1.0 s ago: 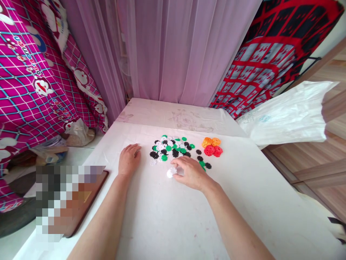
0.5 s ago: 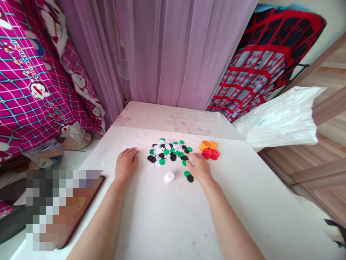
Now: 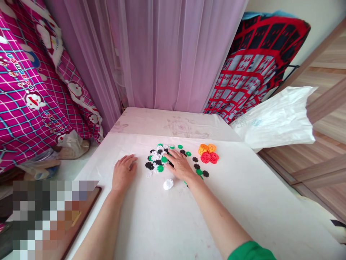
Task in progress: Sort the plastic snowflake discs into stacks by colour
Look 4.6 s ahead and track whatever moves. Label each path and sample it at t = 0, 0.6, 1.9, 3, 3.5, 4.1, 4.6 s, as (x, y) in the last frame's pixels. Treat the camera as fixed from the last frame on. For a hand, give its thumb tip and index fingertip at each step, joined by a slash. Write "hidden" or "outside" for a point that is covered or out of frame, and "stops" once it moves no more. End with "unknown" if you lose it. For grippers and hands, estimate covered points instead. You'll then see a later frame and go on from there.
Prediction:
white snowflake disc: hidden (179, 170) (179, 171) (169, 182) (169, 182) hidden hidden
left hand: (134, 163)/(137, 159) (134, 162)/(137, 159) (136, 169)/(140, 165) stops
right hand: (166, 164)/(163, 155) (179, 169)/(178, 166) (181, 173)/(178, 167) (181, 187)/(175, 189) (178, 187)/(174, 189) (172, 191)/(172, 174) (170, 187)/(170, 170)

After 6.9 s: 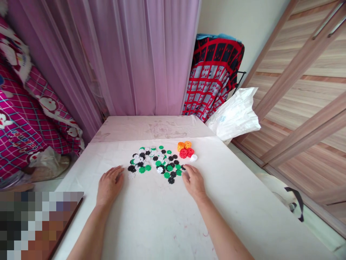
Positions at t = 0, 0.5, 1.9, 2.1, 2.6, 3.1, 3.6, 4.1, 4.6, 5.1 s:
white snowflake disc: hidden hidden (166, 164) (166, 164) (166, 164) (145, 182) (156, 175) (162, 171) (160, 173) (156, 176)
black snowflake disc: (171, 181) (148, 187) (141, 192) stops
left hand: (122, 174)/(124, 170) (126, 175)/(130, 170) (124, 166)/(119, 158) (125, 163)/(122, 156) (123, 167)/(122, 161) (123, 168)/(123, 162) (124, 175)/(124, 168) (124, 178)/(125, 171) (127, 175)/(127, 168) (127, 175)/(128, 169)
right hand: (184, 172)/(182, 166) (152, 180)/(155, 167) (167, 164)/(165, 159) (168, 162)/(165, 159) (168, 162)/(166, 157) (147, 185)/(141, 177) (156, 178)/(154, 171) (162, 174)/(158, 167) (160, 175)/(156, 167) (157, 178)/(152, 170)

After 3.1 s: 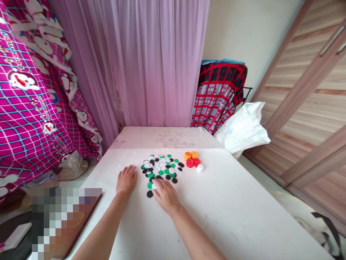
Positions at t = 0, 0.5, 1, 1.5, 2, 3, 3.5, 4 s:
white snowflake disc: (154, 186) (164, 181) (169, 178) (168, 180) (164, 181) hidden hidden (165, 181)
green snowflake disc: (150, 186) (150, 186) (150, 186) (150, 186) (150, 186) (159, 187) (159, 188) (148, 193)
left hand: (136, 171)/(135, 166) (136, 178)/(136, 172) (136, 181)/(137, 174) (139, 178)/(139, 172) stops
right hand: (156, 189)/(151, 181) (164, 184)/(162, 177) (170, 180)/(166, 173) (168, 181)/(164, 173) (165, 184)/(161, 175) (162, 189)/(160, 182) (160, 191)/(160, 177) (169, 182)/(171, 168)

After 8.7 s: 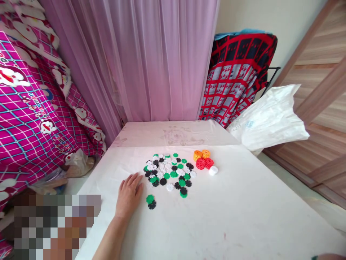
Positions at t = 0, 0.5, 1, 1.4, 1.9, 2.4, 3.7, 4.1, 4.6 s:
white snowflake disc: hidden hidden hidden hidden (180, 173) (171, 186) (170, 188) (170, 188) hidden
white snowflake disc: hidden hidden hidden hidden hidden hidden (181, 172) (182, 173) (172, 185)

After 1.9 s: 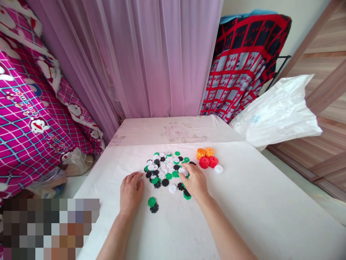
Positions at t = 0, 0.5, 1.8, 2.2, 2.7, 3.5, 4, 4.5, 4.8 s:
white snowflake disc: (183, 172) (173, 186) (173, 189) (173, 189) hidden hidden hidden hidden hidden
white snowflake disc: hidden hidden (184, 172) (185, 173) (175, 186) stops
right hand: (183, 173)/(181, 167) (177, 190)/(174, 183) (186, 174)/(184, 171) (186, 175)/(185, 171) (178, 190)/(176, 183) (174, 191)/(172, 183) stops

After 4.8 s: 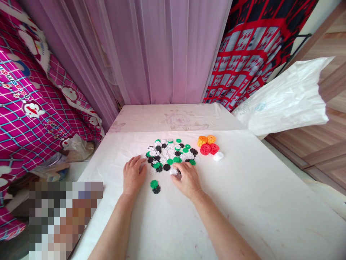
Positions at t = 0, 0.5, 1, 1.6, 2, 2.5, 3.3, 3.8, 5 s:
white snowflake disc: hidden hidden hidden hidden hidden hidden (183, 157) (183, 158) (174, 172)
right hand: (174, 174)/(172, 168) (174, 174)/(171, 168) (174, 174)/(171, 168) (174, 173)/(172, 168) (174, 173)/(171, 168) (174, 174)/(171, 168) (184, 158)/(182, 156) (183, 158)/(183, 156) (176, 173)/(175, 171)

